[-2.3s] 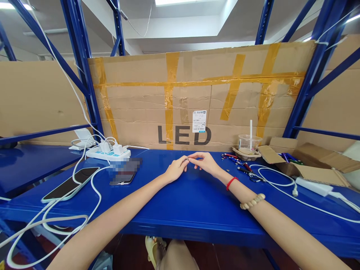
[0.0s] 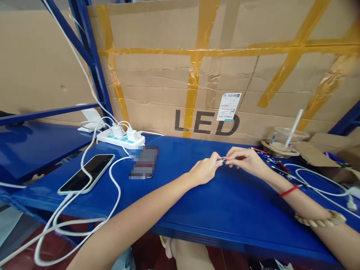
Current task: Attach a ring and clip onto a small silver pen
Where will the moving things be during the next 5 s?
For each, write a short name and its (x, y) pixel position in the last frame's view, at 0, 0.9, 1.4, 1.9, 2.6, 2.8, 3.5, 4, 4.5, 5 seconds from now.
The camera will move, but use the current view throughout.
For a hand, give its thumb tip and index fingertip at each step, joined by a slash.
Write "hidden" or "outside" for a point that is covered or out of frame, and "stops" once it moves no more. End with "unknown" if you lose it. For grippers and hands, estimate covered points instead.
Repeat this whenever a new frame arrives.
right hand: (228, 162)/(227, 164) (224, 162)/(232, 167) (226, 160)/(224, 155) (229, 161)/(224, 159) (225, 163)/(227, 165) (223, 161)/(224, 164) (226, 155)/(223, 159) (231, 160)/(226, 157) (231, 162)/(228, 159) (224, 161)/(224, 160)

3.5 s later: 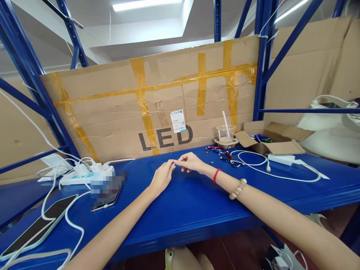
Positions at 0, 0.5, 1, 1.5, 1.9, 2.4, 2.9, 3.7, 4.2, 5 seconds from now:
silver metal pen clip: (176, 162) (177, 161) (178, 163) (177, 164) (177, 165) (176, 163) hidden hidden hidden (185, 164)
right hand: (172, 162)/(176, 166) (177, 165)/(177, 163) (179, 166)/(180, 164) (175, 167)/(179, 166) (175, 168)/(179, 167) (175, 166)/(177, 166) (176, 166)/(175, 162) (176, 167)/(179, 167) (175, 166)/(178, 168) (188, 157)/(190, 158)

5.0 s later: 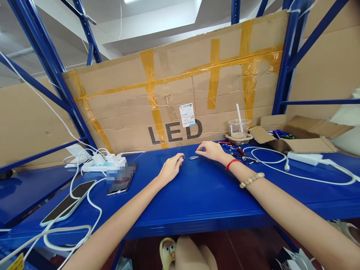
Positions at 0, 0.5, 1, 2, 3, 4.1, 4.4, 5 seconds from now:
small silver pen: (181, 158) (182, 158) (184, 159) (187, 161) (187, 166) (174, 149) stops
silver metal pen clip: (193, 157) (191, 161) (188, 160) (189, 168) (186, 174) (175, 158) (176, 161) (177, 161)
left hand: (183, 159)/(186, 157) (182, 159)/(186, 159) (184, 160)/(188, 160) (187, 164)/(192, 161) (188, 166)/(189, 165) (174, 151)/(176, 147) (173, 151)/(175, 147) (174, 152)/(178, 150)
right hand: (196, 151)/(199, 152) (193, 161)/(194, 161) (189, 160)/(189, 161) (188, 168)/(188, 174) (185, 172)/(181, 182) (174, 156)/(182, 162) (173, 156)/(175, 163) (176, 166)/(181, 171)

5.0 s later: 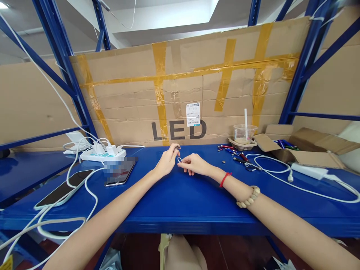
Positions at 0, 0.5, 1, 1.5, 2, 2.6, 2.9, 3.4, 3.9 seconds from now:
small silver pen: (177, 149) (182, 155) (182, 156) (179, 154) (181, 155) (180, 155) (181, 153) (180, 152) (180, 163)
silver metal pen clip: (179, 160) (181, 162) (183, 162) (181, 162) (182, 162) (183, 160) (183, 158) (184, 146) (184, 149)
left hand: (178, 150)/(181, 149) (182, 157)/(187, 155) (183, 158)/(188, 156) (180, 156)/(184, 154) (181, 157)/(186, 155) (181, 156)/(186, 154) (181, 155)/(185, 152) (181, 153)/(184, 155) (186, 154)/(186, 157)
right hand: (177, 164)/(182, 170) (180, 166)/(188, 171) (183, 166)/(192, 171) (182, 163)/(184, 166) (182, 164)/(186, 168) (183, 162)/(187, 167) (184, 160)/(188, 166) (186, 149)/(186, 153) (186, 150)/(183, 153)

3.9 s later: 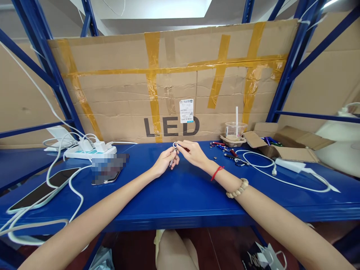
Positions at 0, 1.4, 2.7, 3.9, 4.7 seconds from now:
small silver pen: (172, 159) (178, 157) (178, 153) (180, 155) (176, 157)
silver metal pen clip: (176, 146) (180, 158) (183, 157) (182, 160) (181, 162)
left hand: (178, 151)/(178, 154) (179, 157)/(181, 161) (179, 155)/(183, 153) (178, 157)/(185, 154) (178, 156)/(179, 156)
right hand: (178, 146)/(176, 150) (181, 155)/(178, 153) (178, 147)/(174, 148) (182, 155)/(183, 158) (174, 147)/(168, 153)

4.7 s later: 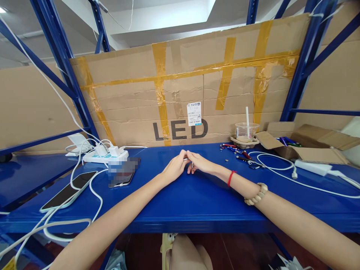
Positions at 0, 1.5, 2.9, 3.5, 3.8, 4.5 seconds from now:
silver metal pen clip: (192, 165) hidden (194, 157) (193, 155) stops
left hand: (189, 159)/(190, 159) (193, 173)/(195, 152) (176, 149)/(183, 150) (181, 151)/(186, 153) (183, 150)/(189, 157) (191, 153)/(191, 165)
right hand: (185, 151)/(179, 156) (184, 158)/(196, 162) (184, 159)/(184, 164) (184, 156)/(185, 160) (185, 155)/(187, 162) (186, 151)/(185, 146)

